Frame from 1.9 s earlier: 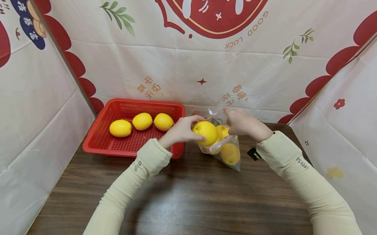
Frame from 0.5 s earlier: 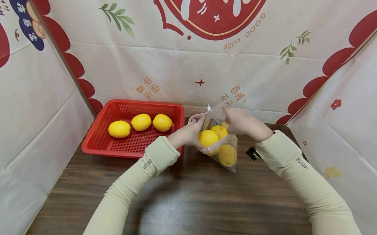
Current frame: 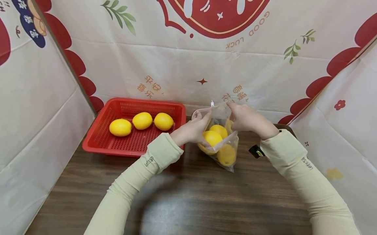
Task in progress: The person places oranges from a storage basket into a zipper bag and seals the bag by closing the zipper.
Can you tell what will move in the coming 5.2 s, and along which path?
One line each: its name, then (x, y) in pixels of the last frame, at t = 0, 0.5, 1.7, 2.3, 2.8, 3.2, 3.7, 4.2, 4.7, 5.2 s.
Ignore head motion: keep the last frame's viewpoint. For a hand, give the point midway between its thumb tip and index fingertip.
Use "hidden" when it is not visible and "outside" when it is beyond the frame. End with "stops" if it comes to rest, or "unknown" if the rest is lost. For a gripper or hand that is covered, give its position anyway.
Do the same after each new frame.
yellow citrus fruit: (211, 141) (207, 145) (207, 146) (207, 145) (207, 144) (207, 145) stops
yellow citrus fruit: (164, 121) (164, 121) (165, 122) (165, 122) (166, 121) (169, 112) (184, 112) (202, 126) (207, 134) (212, 129)
left hand: (218, 128) (212, 127) (172, 115) (174, 118) (174, 118) (177, 109) (192, 110) (210, 125) (215, 134) (216, 129)

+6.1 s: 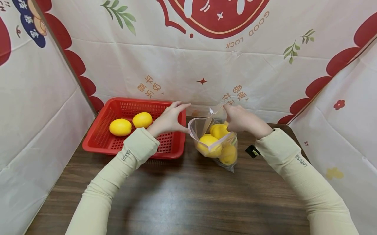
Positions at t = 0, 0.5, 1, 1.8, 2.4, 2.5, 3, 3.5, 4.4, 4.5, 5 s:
yellow citrus fruit: (120, 127) (120, 127) (120, 127) (123, 127) (124, 127) (124, 127) (128, 116) (152, 107) (205, 118) (209, 122) (215, 133)
left hand: (197, 118) (158, 110) (135, 113) (134, 123) (134, 125) (134, 125) (139, 113) (159, 105) (214, 118) (217, 122) (224, 133)

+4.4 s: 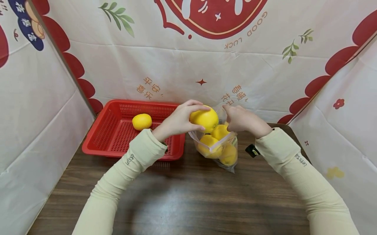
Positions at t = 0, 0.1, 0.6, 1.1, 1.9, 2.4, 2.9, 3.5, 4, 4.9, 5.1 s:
yellow citrus fruit: (204, 119) (208, 123) (215, 134) (223, 133) stops
yellow citrus fruit: (142, 122) (142, 122) (142, 122) (142, 122) (142, 122) (142, 122) (143, 122) (144, 122) (145, 123) (168, 114) (179, 116)
left hand: (213, 119) (217, 123) (223, 134) (217, 124) (171, 105) (156, 111) (151, 114) (154, 119) (153, 119) (174, 111) (186, 113)

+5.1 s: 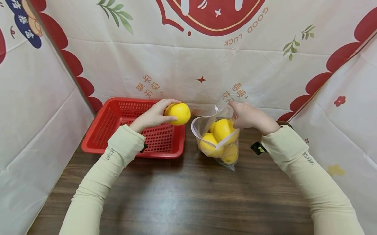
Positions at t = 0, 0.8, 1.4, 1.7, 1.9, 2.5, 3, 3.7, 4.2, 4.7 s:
clear zipper bag: (219, 136) (220, 137) (220, 137) (220, 136) (219, 137) (219, 140) (213, 144) (217, 144) (221, 144) (216, 146)
yellow citrus fruit: (211, 146) (211, 148) (211, 149) (211, 149) (212, 149) (211, 149) (209, 155) (212, 155) (220, 157) (229, 154)
yellow citrus fruit: (225, 131) (227, 131) (226, 132) (228, 132) (228, 132) (232, 133) (226, 139) (230, 139) (232, 137) (222, 132)
yellow citrus fruit: (178, 114) (211, 131) (207, 134) (205, 132) (205, 132) (212, 128) (199, 133) (201, 135) (204, 139) (205, 146)
yellow citrus fruit: (230, 154) (230, 153) (230, 154) (231, 154) (231, 154) (221, 163) (217, 168) (219, 169) (226, 167) hidden
left hand: (185, 111) (218, 127) (213, 133) (205, 127) (199, 128) (202, 127) (202, 130) (205, 109) (210, 116) (192, 124)
right hand: (238, 113) (238, 113) (237, 113) (238, 113) (239, 113) (246, 111) (240, 128) (245, 155) (256, 149) (263, 132)

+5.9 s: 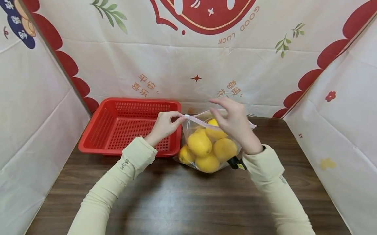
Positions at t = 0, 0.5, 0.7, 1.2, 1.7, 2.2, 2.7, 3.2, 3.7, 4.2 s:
left hand: (192, 118) (192, 117) (192, 118) (192, 118) (190, 118) (189, 118) (186, 117) (190, 108) (210, 104) (215, 114)
right hand: (216, 106) (190, 116) (190, 117) (197, 118) (217, 121) (229, 123) (252, 125) (257, 140) (221, 152) (219, 124)

